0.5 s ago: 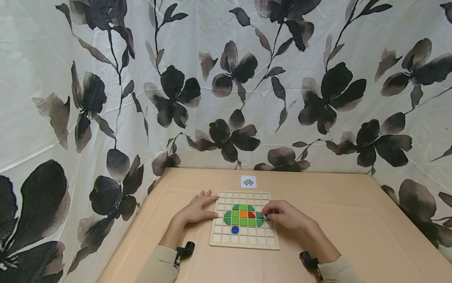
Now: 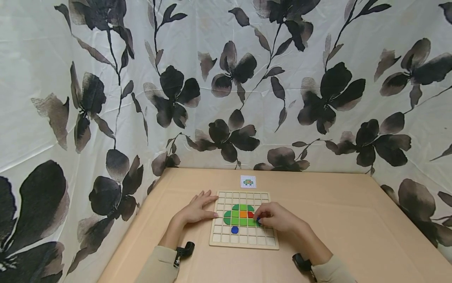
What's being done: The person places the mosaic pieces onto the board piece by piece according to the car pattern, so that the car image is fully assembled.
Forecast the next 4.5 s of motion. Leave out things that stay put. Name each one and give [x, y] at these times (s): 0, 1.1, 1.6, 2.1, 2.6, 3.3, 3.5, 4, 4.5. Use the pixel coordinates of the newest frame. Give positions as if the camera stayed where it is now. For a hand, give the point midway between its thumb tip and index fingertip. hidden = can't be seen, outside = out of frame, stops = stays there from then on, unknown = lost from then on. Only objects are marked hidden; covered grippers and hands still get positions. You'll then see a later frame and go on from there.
blue semicircle mosaic piece: [258, 222] [254, 225] [252, 229] stops
right hand: [255, 222] [252, 229] [251, 230] [249, 232] [249, 231] [248, 234] [249, 236] [250, 229] [273, 216]

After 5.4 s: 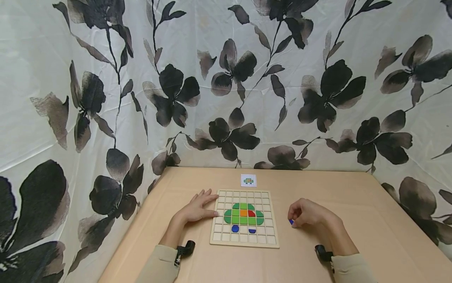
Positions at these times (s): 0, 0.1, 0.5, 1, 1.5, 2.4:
blue semicircle mosaic piece: [291, 222] [291, 222] [288, 221] [278, 211] [259, 220] [251, 227]
right hand: [291, 226] [291, 226] [287, 225] [279, 215] [258, 221] [249, 229]

